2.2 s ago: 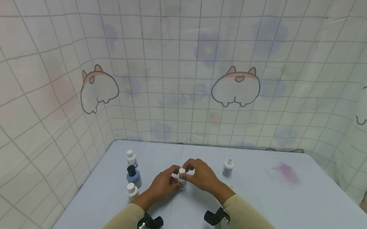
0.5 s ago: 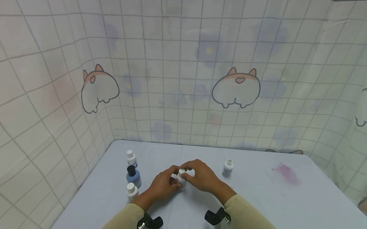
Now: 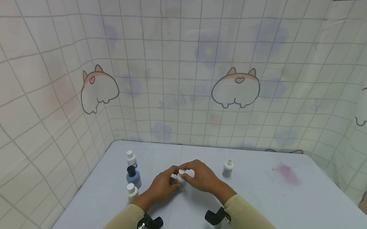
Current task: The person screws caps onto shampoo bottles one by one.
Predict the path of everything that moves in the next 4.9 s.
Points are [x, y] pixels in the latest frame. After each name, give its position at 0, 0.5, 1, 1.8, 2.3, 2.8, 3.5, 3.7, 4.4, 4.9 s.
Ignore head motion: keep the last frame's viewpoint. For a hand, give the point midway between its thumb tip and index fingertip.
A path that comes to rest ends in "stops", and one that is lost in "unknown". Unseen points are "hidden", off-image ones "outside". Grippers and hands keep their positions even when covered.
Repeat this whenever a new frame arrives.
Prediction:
small white shampoo bottle: [181, 181] [182, 182] [182, 182] [181, 182] [182, 182] [182, 182] [181, 178] [180, 177] [177, 171] [175, 168]
white bottle cap: [182, 172] [182, 171] [182, 171] [182, 172] [182, 172] [182, 172] [181, 170] [179, 169] [176, 163] [175, 160]
left hand: [182, 176] [182, 176] [182, 176] [182, 176] [182, 176] [182, 176] [181, 175] [179, 173] [176, 167] [174, 164]
right hand: [180, 170] [180, 170] [180, 170] [180, 171] [180, 170] [180, 171] [183, 171] [186, 171] [195, 174] [200, 176]

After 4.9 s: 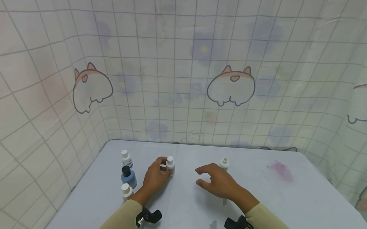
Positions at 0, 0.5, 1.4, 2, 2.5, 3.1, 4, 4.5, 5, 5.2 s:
left hand: [170, 163] [170, 163] [174, 157] [182, 157] [189, 160] [196, 164] [204, 168] [207, 167] [210, 167] [212, 167]
right hand: [195, 174] [200, 176] [208, 177] [212, 178] [215, 179] [219, 181] [221, 183] stops

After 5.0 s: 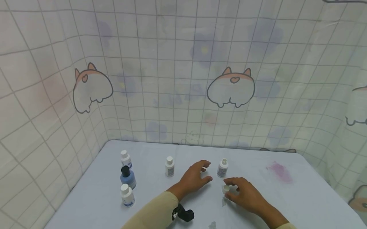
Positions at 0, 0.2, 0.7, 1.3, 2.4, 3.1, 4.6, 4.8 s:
small white shampoo bottle: [222, 169] [222, 169] [222, 169] [222, 169] [223, 168] [224, 167] [218, 178] [217, 180]
white bottle cap: [226, 189] [226, 189] [226, 189] [226, 189] [226, 188] [227, 188] [233, 189] [234, 188]
left hand: [210, 168] [212, 168] [215, 167] [218, 166] [220, 166] [221, 165] [216, 177] [216, 179]

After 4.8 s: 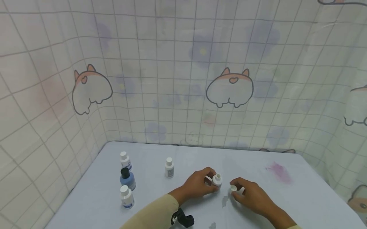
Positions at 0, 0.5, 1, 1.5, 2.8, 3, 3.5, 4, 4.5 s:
white bottle cap: [233, 188] [234, 183] [231, 182] [229, 179] [226, 176] [224, 175] [221, 174] stops
right hand: [229, 187] [229, 181] [229, 179] [226, 177] [222, 173] [220, 172] [216, 171] [215, 172] [214, 172]

